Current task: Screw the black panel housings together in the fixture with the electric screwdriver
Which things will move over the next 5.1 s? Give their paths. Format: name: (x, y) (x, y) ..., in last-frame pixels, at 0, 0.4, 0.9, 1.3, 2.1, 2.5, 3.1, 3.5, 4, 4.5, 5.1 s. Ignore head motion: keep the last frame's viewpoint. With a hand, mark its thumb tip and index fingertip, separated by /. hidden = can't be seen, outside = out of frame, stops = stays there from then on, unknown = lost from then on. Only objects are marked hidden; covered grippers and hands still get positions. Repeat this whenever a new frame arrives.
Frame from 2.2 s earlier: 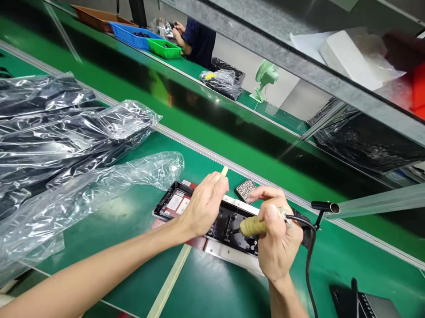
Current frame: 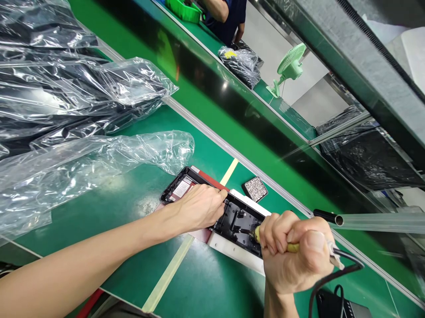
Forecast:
yellow-handled corded electric screwdriver: (278, 241) (277, 243) (278, 243) (278, 243) (280, 245) (279, 252) (317, 248) (302, 239) (290, 239) (284, 239) (280, 239)
right hand: (307, 226)/(293, 245) (305, 229)/(292, 245) (306, 230)/(292, 246) (306, 230)/(293, 249) (308, 232)/(295, 251) (309, 248)/(296, 264) (368, 247)/(344, 260) (353, 229)/(332, 248) (334, 227)/(315, 247) (324, 226)/(305, 246) (320, 222)/(302, 244)

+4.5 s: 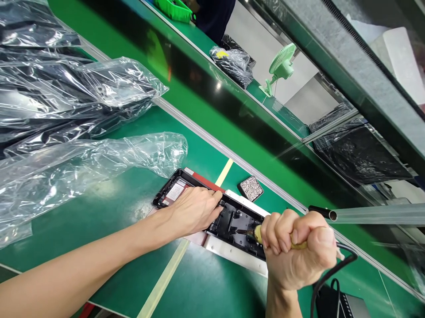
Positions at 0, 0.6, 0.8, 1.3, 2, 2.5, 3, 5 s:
yellow-handled corded electric screwdriver: (278, 238) (274, 238) (274, 238) (273, 238) (284, 241) (292, 230) (285, 223) (307, 203)
left hand: (219, 205)/(212, 206) (219, 206)/(213, 205) (219, 206)/(213, 204) (219, 206)/(212, 205) (218, 206)/(212, 206) (218, 205)/(211, 206) (219, 204)/(212, 207) (345, 196)/(319, 195)
right hand: (316, 223)/(299, 244) (312, 219)/(295, 242) (312, 219)/(295, 242) (313, 223)/(294, 243) (330, 238)/(318, 256) (344, 220)/(322, 238) (326, 211)/(309, 228) unknown

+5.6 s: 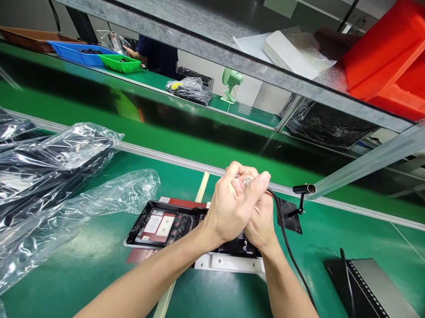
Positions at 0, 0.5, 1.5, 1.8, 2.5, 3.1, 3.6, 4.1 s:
left hand: (267, 173)/(256, 183) (268, 175)/(256, 184) (268, 175)/(249, 187) (270, 175)/(248, 186) (263, 173)/(251, 186) (259, 173)/(254, 189) (260, 173)/(255, 192) (257, 173)/(257, 194)
right hand: (230, 189)/(226, 192) (230, 189)/(228, 189) (233, 187)/(232, 197) (234, 187)/(235, 198) (227, 188)/(224, 191) (226, 185)/(222, 184) (228, 184)/(223, 188) (228, 185)/(223, 183)

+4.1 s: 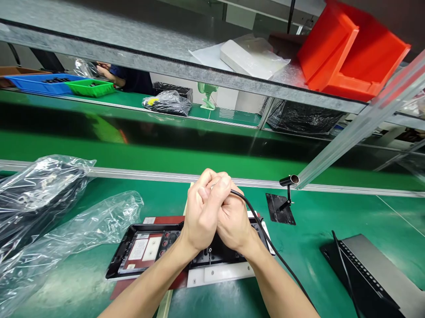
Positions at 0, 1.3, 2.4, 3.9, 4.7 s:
left hand: (225, 177)/(230, 197) (222, 174)/(220, 199) (223, 177)/(234, 197) (223, 176)/(230, 198) (223, 177)/(230, 198)
right hand: (201, 193)/(198, 192) (200, 192)/(197, 193) (203, 193)/(200, 197) (205, 192)/(204, 196) (205, 193)/(215, 209)

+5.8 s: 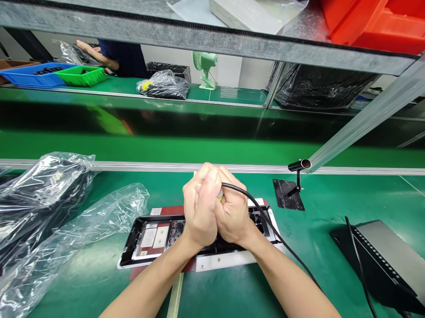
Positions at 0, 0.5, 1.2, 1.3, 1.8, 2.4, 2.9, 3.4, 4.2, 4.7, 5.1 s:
right hand: (202, 189)/(212, 201) (203, 190)/(214, 202) (200, 189)/(199, 187) (200, 189)/(197, 185) (202, 189)/(198, 186) (200, 189)/(197, 187) (199, 189)/(196, 184) (199, 189)/(194, 182) (200, 190)/(198, 190) (202, 191)/(214, 203) (201, 191)/(211, 202)

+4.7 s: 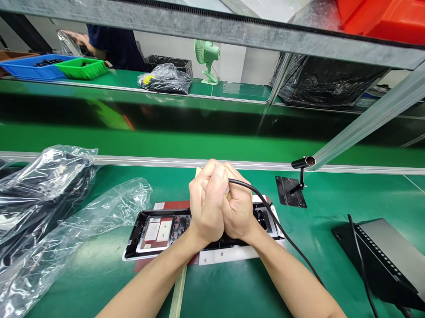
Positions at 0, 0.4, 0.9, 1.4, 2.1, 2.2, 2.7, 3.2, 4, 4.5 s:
yellow-handled corded electric screwdriver: (228, 193) (228, 193) (226, 192) (227, 193) (227, 193) (227, 193) (227, 193) (223, 190) (218, 206) (215, 211)
left hand: (221, 166)/(226, 192) (222, 166)/(228, 192) (221, 166)/(223, 192) (221, 166)/(224, 191) (221, 166)/(226, 191) (221, 166)/(228, 191) (221, 167)/(228, 190) (205, 167)/(225, 188) (188, 213)/(188, 226) (191, 215)/(191, 224)
right hand: (207, 185)/(219, 198) (207, 186)/(217, 197) (205, 188)/(200, 179) (206, 187)/(202, 180) (206, 187)/(201, 181) (207, 186)/(203, 184) (211, 186)/(210, 192) (208, 181)/(203, 180) (220, 179)/(224, 201) (223, 183)/(225, 206)

